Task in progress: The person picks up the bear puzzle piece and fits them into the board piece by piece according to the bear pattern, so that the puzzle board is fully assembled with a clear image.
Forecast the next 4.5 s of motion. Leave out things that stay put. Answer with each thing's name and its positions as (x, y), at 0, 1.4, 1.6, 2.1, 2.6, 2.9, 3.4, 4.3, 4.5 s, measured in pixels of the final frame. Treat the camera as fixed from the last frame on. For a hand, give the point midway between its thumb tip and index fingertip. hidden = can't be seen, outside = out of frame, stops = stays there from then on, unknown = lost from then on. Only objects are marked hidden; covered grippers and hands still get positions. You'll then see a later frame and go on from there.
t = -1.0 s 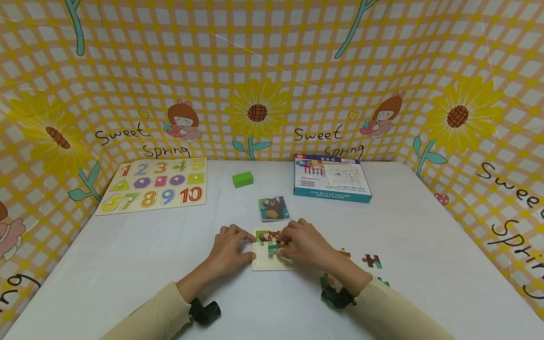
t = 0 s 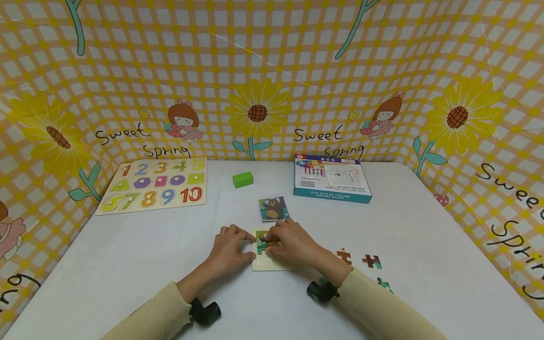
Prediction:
right hand: (282, 246) (281, 247) (281, 246) (281, 247) (281, 248) (287, 246) (316, 243) (358, 258) (360, 259)

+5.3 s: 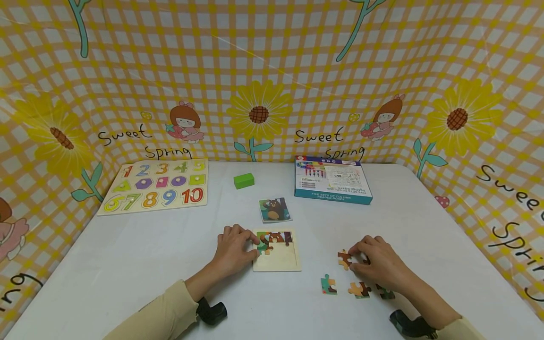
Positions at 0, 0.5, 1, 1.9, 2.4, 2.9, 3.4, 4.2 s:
brown and orange bear chest puzzle piece: (344, 258) (335, 256) (303, 249) (276, 247) stops
left hand: (273, 248) (273, 248) (273, 248) (273, 247) (273, 248) (273, 247) (284, 246) (284, 247)
right hand: (362, 260) (354, 256) (322, 250) (296, 245) stops

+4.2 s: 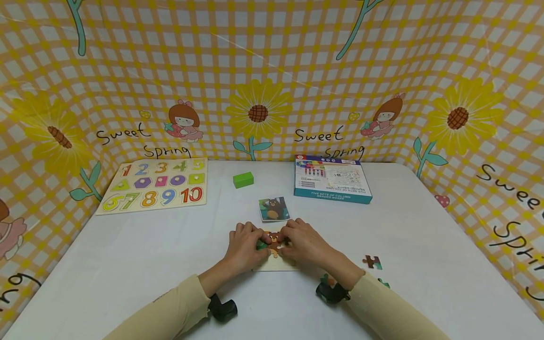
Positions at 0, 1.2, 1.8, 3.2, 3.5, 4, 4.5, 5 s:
dark brown and purple puzzle piece: (372, 262) (372, 262) hidden (372, 262) (372, 262) (372, 260) (358, 251) (324, 243)
right hand: (295, 246) (300, 241) (343, 237) (390, 263) (390, 263) (391, 262) (375, 253) (344, 244)

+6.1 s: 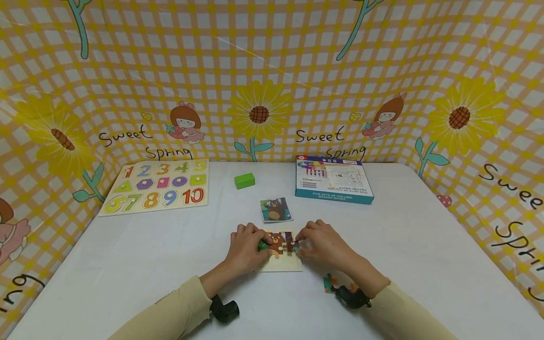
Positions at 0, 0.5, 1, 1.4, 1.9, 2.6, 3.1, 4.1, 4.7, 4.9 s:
left hand: (284, 247) (285, 247) (285, 247) (293, 246) (297, 247) (296, 246) (276, 250) (271, 257) stops
right hand: (311, 246) (309, 247) (307, 247) (307, 247) (307, 248) (308, 248) (308, 247) (310, 248) (337, 265) (342, 274)

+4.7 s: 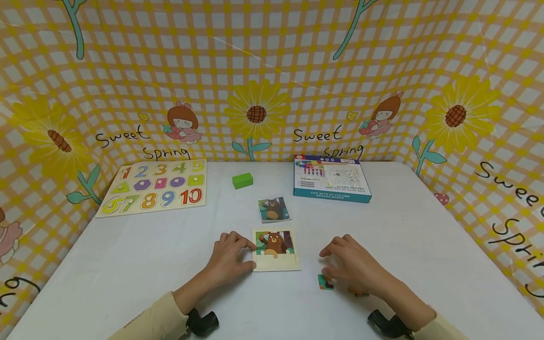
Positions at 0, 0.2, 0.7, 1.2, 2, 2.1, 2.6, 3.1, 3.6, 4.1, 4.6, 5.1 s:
teal corner puzzle piece with bear foot: (325, 281) (325, 281) (325, 280) (325, 281) (303, 263) (296, 260) (274, 258) (264, 258) stops
right hand: (335, 264) (340, 273) (344, 282) (345, 281) (322, 263) (316, 260) (294, 257) (286, 258) stops

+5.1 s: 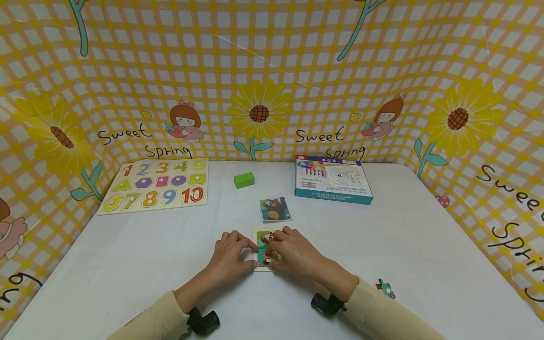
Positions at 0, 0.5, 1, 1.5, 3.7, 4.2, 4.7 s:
orange and brown bear belly puzzle piece: hidden hidden hidden (353, 290) (359, 290) (348, 278) (315, 266)
right hand: (283, 260) (284, 260) (284, 260) (307, 254) (377, 288) (366, 277) (334, 264)

